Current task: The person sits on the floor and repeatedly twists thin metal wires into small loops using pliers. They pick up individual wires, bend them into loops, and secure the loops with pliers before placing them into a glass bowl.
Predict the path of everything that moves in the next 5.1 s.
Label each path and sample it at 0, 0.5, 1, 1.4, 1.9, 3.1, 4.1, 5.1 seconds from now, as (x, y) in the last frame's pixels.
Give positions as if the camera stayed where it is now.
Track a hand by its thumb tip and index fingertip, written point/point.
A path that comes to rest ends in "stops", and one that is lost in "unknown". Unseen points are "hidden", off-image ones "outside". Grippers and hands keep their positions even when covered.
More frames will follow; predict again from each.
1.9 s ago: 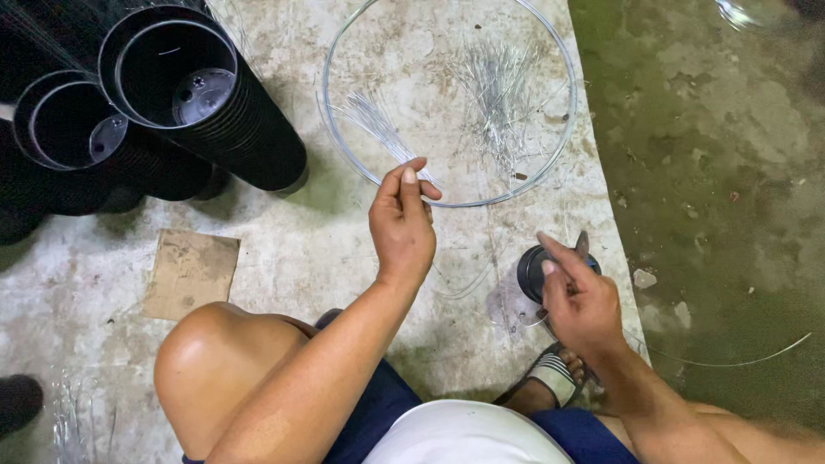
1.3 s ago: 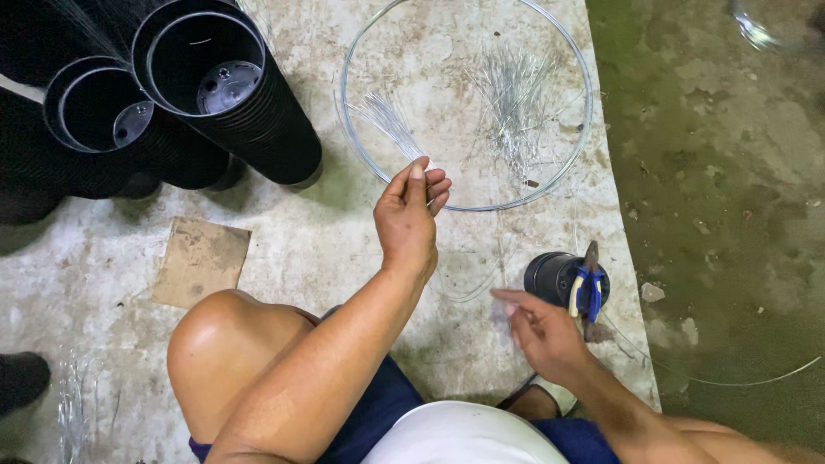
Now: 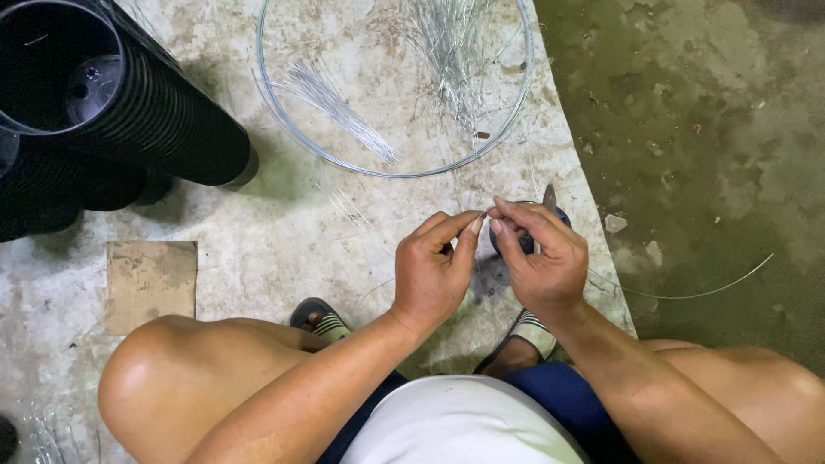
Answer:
long thin wire strands: (482, 215) (482, 218) (464, 204) (430, 257) (432, 254) (404, 226) (481, 249) (484, 251)
left hand: (478, 226)/(481, 213) (477, 226)/(479, 218) (466, 205)/(477, 200) (423, 179)/(438, 174) (409, 169)/(424, 164) (319, 115)/(320, 132) (482, 257)/(479, 251) (480, 246)/(482, 244)
right hand: (497, 222)/(498, 199) (494, 222)/(490, 205) (489, 230)/(505, 180) (437, 284)/(435, 262) (454, 269)/(450, 275) (468, 287)/(467, 295) (498, 260)/(500, 255) (500, 257)/(493, 261)

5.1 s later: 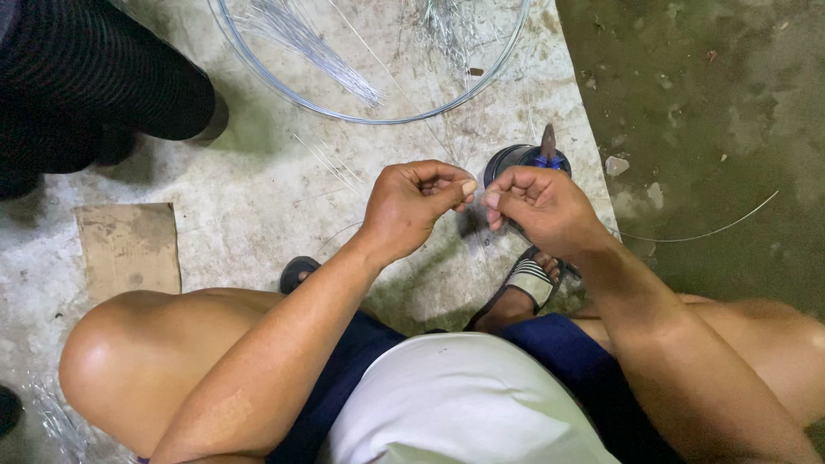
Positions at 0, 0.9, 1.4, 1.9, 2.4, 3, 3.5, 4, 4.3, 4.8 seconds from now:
long thin wire strands: (474, 193) (472, 194) (471, 197) (483, 206) (480, 212) (484, 212) (485, 218) (479, 202) (485, 201) (504, 211)
left hand: (469, 188)/(472, 186) (473, 200)/(464, 201) (474, 201)/(457, 221) (483, 212)/(474, 217) (481, 212)/(471, 233) (479, 221)/(474, 219) (480, 219)/(475, 239) (466, 211)/(460, 177) (476, 215)/(480, 190) (489, 224)/(491, 216)
right hand: (492, 199)/(485, 204) (485, 203)/(482, 202) (485, 211)/(496, 209) (501, 211)/(497, 220) (497, 228)/(496, 216) (500, 215)/(496, 222) (490, 226)/(495, 220) (498, 203)/(494, 204) (511, 198)/(509, 206) (546, 200)/(548, 229)

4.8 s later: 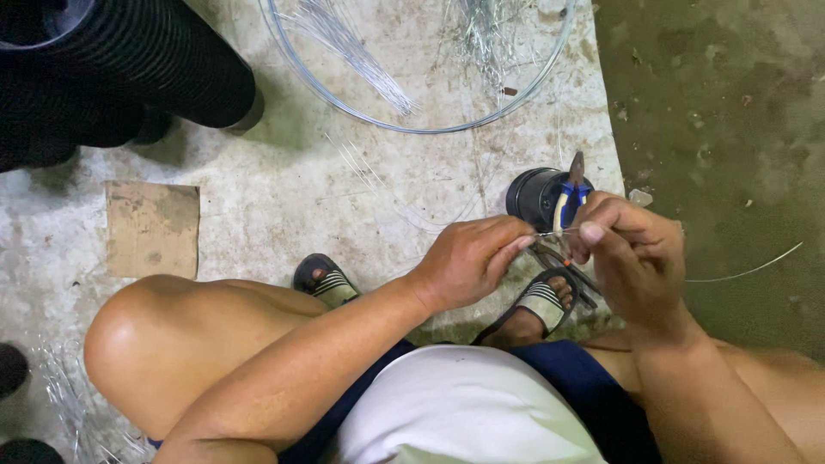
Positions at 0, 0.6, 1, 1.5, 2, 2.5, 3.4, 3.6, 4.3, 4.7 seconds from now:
long thin wire strands: (544, 233) (466, 135) (295, 12) (293, 12) (292, 13) (388, 26) (503, 168) (514, 174) (530, 179) (533, 183)
short thin tie wire: hidden hidden hidden hidden (444, 134) (543, 140) (519, 177) (525, 178) (538, 174) (544, 175)
left hand: (526, 244)/(530, 236) (458, 147)/(468, 142) (294, 36)/(309, 20) (292, 31)/(313, 20) (290, 30)/(312, 18) (382, 44)/(402, 40) (505, 171)/(500, 165) (509, 172)/(510, 169) (523, 187)/(524, 187) (529, 195)/(529, 179)
right hand: (591, 228)/(587, 257) (564, 176)/(545, 170) (479, 191)/(476, 193) (436, 118)/(440, 114) (452, 127)/(448, 130) (546, 143)/(544, 138) (548, 176)/(545, 166) (547, 175)/(539, 169) (554, 174)/(548, 171) (560, 172)/(559, 174)

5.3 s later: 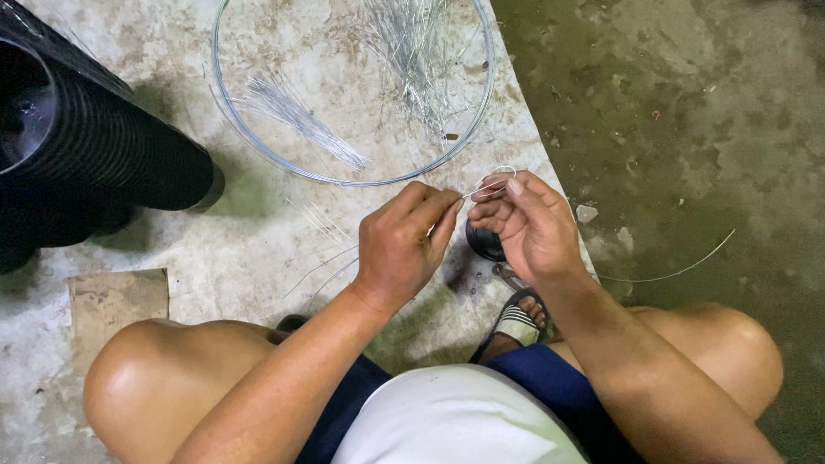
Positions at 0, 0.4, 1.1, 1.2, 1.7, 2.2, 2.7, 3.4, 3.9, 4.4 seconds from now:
long thin wire strands: (467, 196) (467, 200) (467, 206) (467, 207) (465, 207) (468, 211) (454, 208) (467, 237) (469, 227) (458, 208)
short thin tie wire: (485, 188) (480, 194) (477, 201) (477, 202) (474, 202) (475, 210) (459, 210) (470, 231) (474, 225) (463, 213)
left hand: (457, 207)/(456, 194) (457, 210)/(458, 199) (462, 216)/(465, 205) (462, 216)/(464, 205) (460, 219)/(461, 207) (457, 222)/(462, 215) (450, 209)/(453, 208) (459, 244)/(465, 236) (463, 234)/(466, 230) (449, 212)/(451, 204)
right hand: (518, 184)/(496, 187) (506, 190)/(495, 190) (498, 198)/(494, 195) (496, 199)/(494, 195) (494, 202)/(490, 197) (489, 208)/(488, 204) (469, 222)/(471, 215) (478, 225)/(475, 222) (483, 224)/(480, 228) (472, 222)/(469, 213)

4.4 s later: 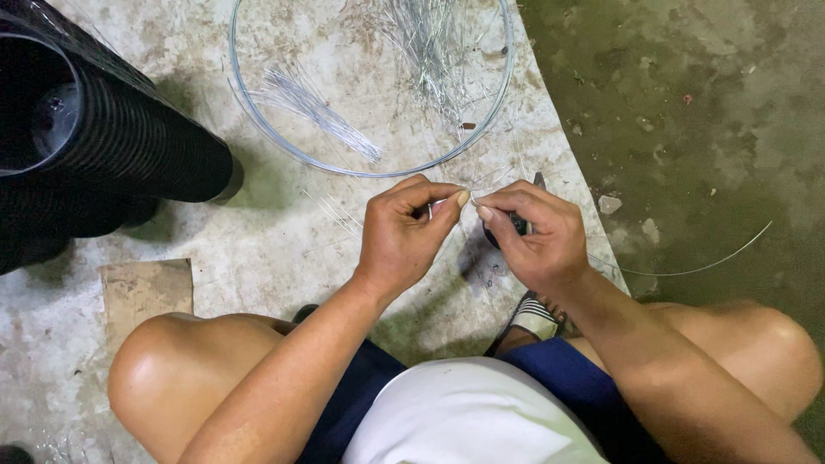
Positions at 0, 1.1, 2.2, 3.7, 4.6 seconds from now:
long thin wire strands: (470, 198) (484, 219) (487, 238) (476, 214) (478, 246)
short thin tie wire: (476, 204) (489, 217) (491, 233) (481, 217) (483, 245)
left hand: (461, 202)/(462, 194) (474, 228)/(477, 219) (479, 245)/(482, 239) (468, 226)/(473, 212) (471, 252)/(475, 244)
right hand: (484, 212)/(481, 203) (496, 215)/(492, 219) (499, 231)/(498, 228) (484, 225)/(480, 224) (483, 241)/(484, 245)

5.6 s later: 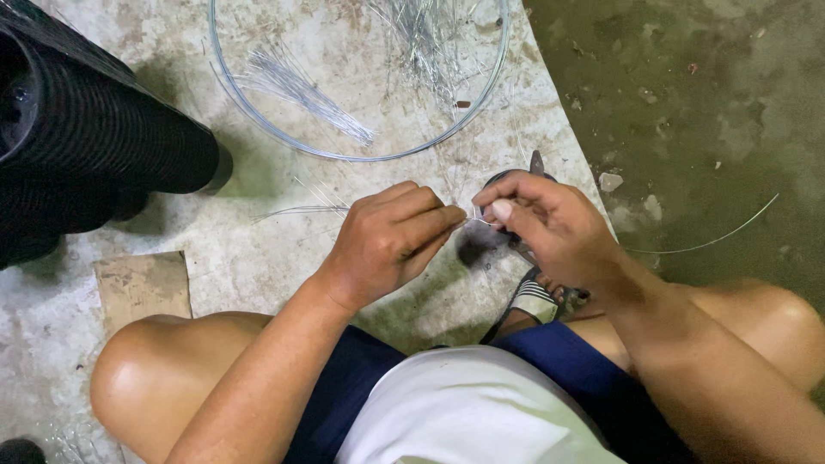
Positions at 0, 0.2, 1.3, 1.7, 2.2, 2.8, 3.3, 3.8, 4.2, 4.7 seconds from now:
long thin wire strands: (469, 217) (465, 214) (477, 232) (480, 231) (479, 234) (483, 199) (472, 188) (459, 137) (472, 119) (452, 94)
short thin tie wire: (476, 218) (472, 215) (481, 236) (484, 232) (483, 235) hidden hidden hidden hidden hidden
blue-handled pliers: (536, 166) (536, 166) (536, 166) (536, 166) (536, 166) (536, 166) (536, 166) (535, 180) (533, 183) (481, 176)
left hand: (451, 235)/(459, 217) (452, 226)/(455, 213) (459, 253)/(468, 229) (458, 256)/(471, 231) (465, 248)/(463, 237) (460, 208)/(452, 184) (471, 218)/(474, 209) (441, 196)/(442, 185) (433, 198)/(433, 177) (403, 188)/(400, 169)
right hand: (499, 215)/(485, 208) (484, 230)/(483, 207) (485, 239)/(489, 245) (492, 234)/(493, 245) (487, 235)/(490, 246) (497, 194)/(491, 196) (484, 198)/(470, 195) (518, 193)/(558, 172) (527, 211)/(558, 176) (492, 199)/(501, 202)

